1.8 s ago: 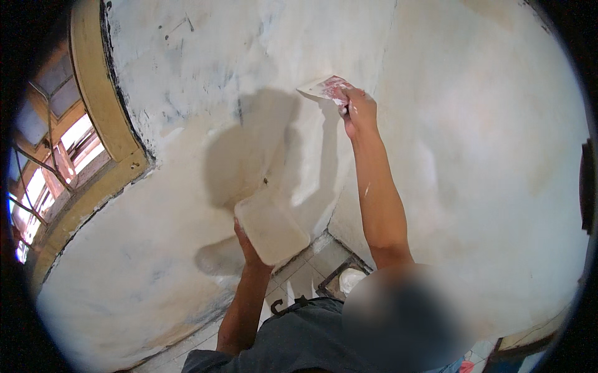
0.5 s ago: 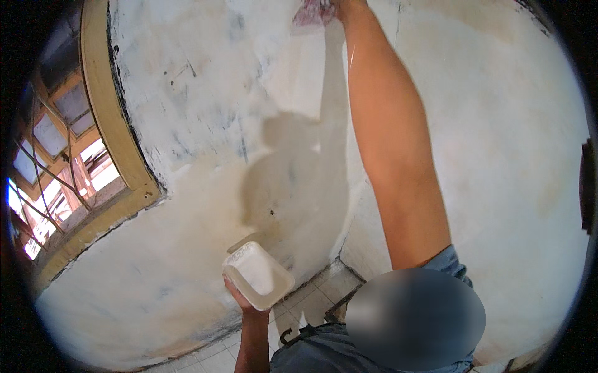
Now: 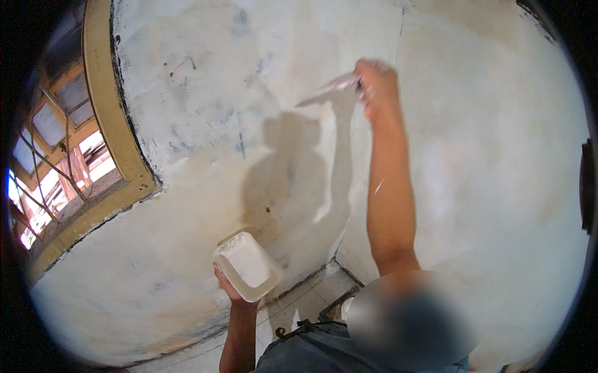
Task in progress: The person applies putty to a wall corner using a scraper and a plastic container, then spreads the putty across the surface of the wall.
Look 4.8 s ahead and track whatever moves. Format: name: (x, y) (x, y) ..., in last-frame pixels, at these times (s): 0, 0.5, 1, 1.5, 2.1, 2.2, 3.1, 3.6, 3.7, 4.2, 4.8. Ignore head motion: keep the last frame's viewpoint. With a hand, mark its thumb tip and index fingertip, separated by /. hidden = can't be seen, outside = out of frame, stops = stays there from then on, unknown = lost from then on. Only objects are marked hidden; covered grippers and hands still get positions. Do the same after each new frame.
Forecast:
red putty scraper: (336, 85) (285, 31) (363, 24) (347, 70) (378, 4) (384, 25) (304, 247) (287, 252) (284, 254) (283, 252) (314, 201)
translucent plastic putty container: (248, 266) (239, 279) (237, 281) (252, 277) (250, 275) (258, 271) (280, 257) (281, 260) (281, 261) (284, 261) (289, 248)
left hand: (213, 266)/(232, 247) (206, 278)/(223, 257) (204, 280)/(223, 259) (217, 278)/(235, 257) (218, 277)/(235, 256) (224, 270)/(244, 250) (252, 247)/(277, 234) (251, 247)/(279, 236) (251, 247)/(278, 235) (251, 245)/(281, 233) (254, 235)/(282, 224)
right hand: (357, 63)/(359, 72) (305, 7)/(312, 17) (393, 12)/(394, 20) (362, 50)/(359, 56) (408, 7)/(403, 6) (410, 34)/(405, 30) (316, 229)/(315, 232) (297, 235)/(300, 239) (294, 237)/(297, 240) (292, 241)/(284, 242) (335, 194)/(325, 193)

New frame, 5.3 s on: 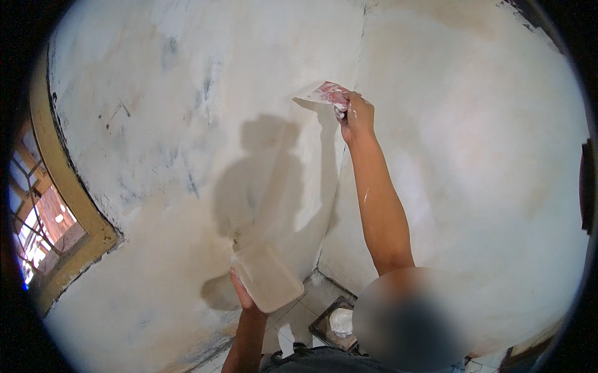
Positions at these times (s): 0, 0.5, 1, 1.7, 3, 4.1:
red putty scraper: (324, 94) (312, 26) (319, 86) (322, 81) (343, 63) (349, 61)
translucent plastic putty container: (267, 277) (251, 276) (260, 280) (255, 282) (242, 292) (249, 292)
left hand: (230, 268)/(252, 252) (217, 260)/(242, 248) (227, 263)/(252, 253) (221, 267)/(248, 257) (205, 286)/(232, 271) (213, 280)/(240, 267)
right hand: (347, 93)/(342, 94) (331, 7)/(336, 14) (337, 64)/(334, 70) (346, 58)/(343, 63) (358, 44)/(357, 51) (354, 53)/(353, 61)

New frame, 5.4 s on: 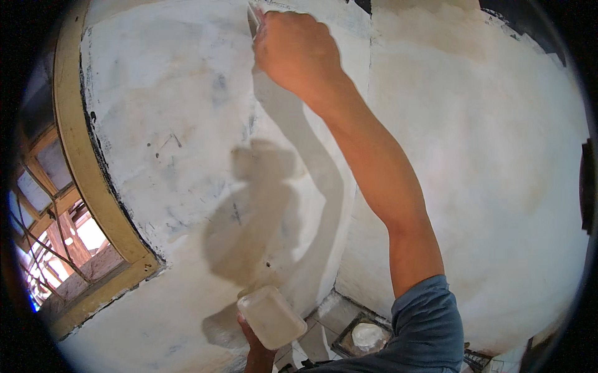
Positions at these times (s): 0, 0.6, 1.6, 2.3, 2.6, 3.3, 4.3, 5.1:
red putty scraper: (256, 21) (346, 159) (266, 180) (319, 58) (360, 96) (339, 291) (329, 292) (326, 296)
translucent plastic putty container: (272, 317) (280, 321) (279, 323) (269, 322) (283, 317) (319, 302) (331, 302) (329, 302)
left hand: (236, 313)/(260, 297) (246, 313)/(271, 301) (245, 315)/(269, 304) (235, 318)/(259, 302) (253, 308)/(275, 294) (290, 291)/(316, 278) (301, 286)/(328, 275) (300, 285)/(327, 278)
right hand: (275, 37)/(283, 34) (349, 154)/(351, 154) (268, 200)/(274, 195) (328, 30)/(340, 43) (395, 85)/(384, 91) (351, 276)/(347, 277) (335, 278)/(331, 281) (332, 281)/(328, 287)

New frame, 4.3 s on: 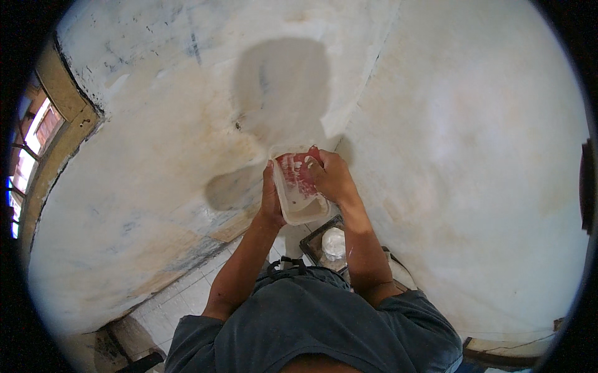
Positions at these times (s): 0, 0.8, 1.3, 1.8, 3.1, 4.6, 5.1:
red putty scraper: (300, 176) (297, 181) (296, 174) (320, 114) outside outside outside
translucent plastic putty container: (298, 189) (297, 190) (292, 187) (286, 165) (244, 185) (255, 169) (234, 179)
left hand: (267, 160)/(304, 155) (268, 159)/(302, 158) (262, 160)/(296, 156) (247, 147)/(280, 135) (204, 185)/(229, 160) (211, 164)/(240, 143) (191, 169)/(223, 151)
right hand: (311, 161)/(307, 164) (308, 164)/(302, 171) (313, 160)/(305, 159) (344, 112)/(333, 106) outside outside outside

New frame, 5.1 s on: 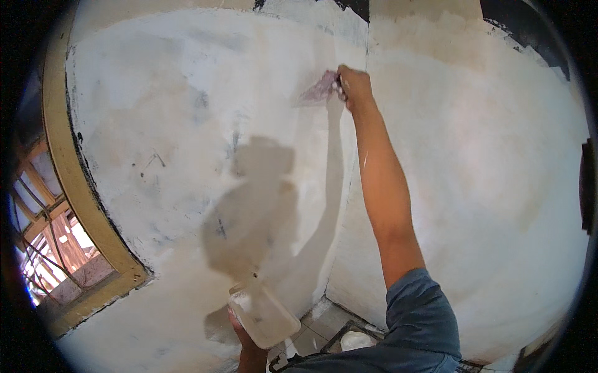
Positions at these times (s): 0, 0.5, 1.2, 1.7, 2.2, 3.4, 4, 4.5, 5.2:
red putty scraper: (319, 90) (340, 5) (296, 35) (367, 61) (348, 43) (323, 33) (294, 92) (368, 129) (364, 148)
translucent plastic putty container: (263, 314) (243, 323) (249, 336) (253, 334) (257, 334) (263, 334) (259, 334) (269, 334) (261, 335)
left hand: (227, 310)/(250, 294) (207, 325)/(224, 307) (216, 335)/(235, 318) (218, 334)/(240, 318) (217, 336)/(239, 320) (226, 330)/(249, 316) (224, 331)/(248, 316) (231, 330)/(255, 316) (227, 332)/(249, 317)
right hand: (339, 71)/(338, 79) outside (315, 14)/(322, 19) (384, 57)/(387, 61) (331, 39)/(338, 37) (329, 6)/(324, 14) (310, 60)/(319, 66) (377, 117)/(377, 119) (366, 152)/(373, 149)

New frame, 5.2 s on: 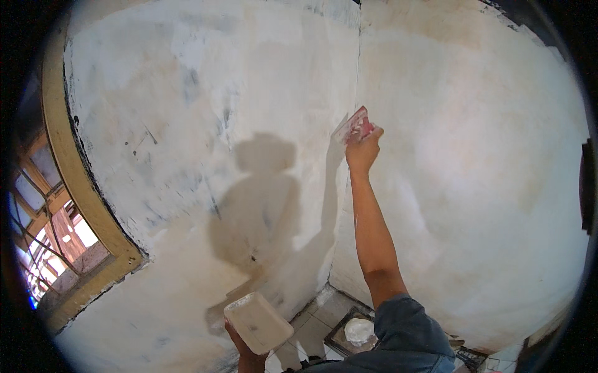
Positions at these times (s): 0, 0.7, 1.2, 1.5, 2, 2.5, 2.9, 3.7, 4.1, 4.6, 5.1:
red putty scraper: (354, 127) (344, 136) (338, 102) (316, 203) (326, 279) (288, 304) (283, 312) (271, 317) (273, 311) (284, 232) (262, 125)
translucent plastic putty container: (258, 323) (259, 320) (255, 321) (260, 320) (265, 317) (263, 316) (262, 318) (270, 322) (268, 323) (263, 311) (248, 317)
left hand: (223, 320)/(245, 304) (225, 315)/(248, 301) (219, 318)/(244, 304) (227, 313)/(247, 302) (232, 311)/(254, 297) (231, 304)/(258, 291) (234, 305)/(262, 295) (241, 303)/(266, 298) (237, 304)/(265, 295) (230, 297)/(259, 288) (219, 303)/(242, 294)
right hand: (356, 130)/(363, 127) (343, 135)/(346, 137) (332, 122)/(337, 120) (327, 223)/(326, 214) (339, 280)/(336, 276) (301, 292)/(301, 292) (293, 300)/(300, 302) (280, 308)/(274, 303) (283, 305)/(277, 298) (306, 232)/(295, 224) (284, 114)/(285, 116)

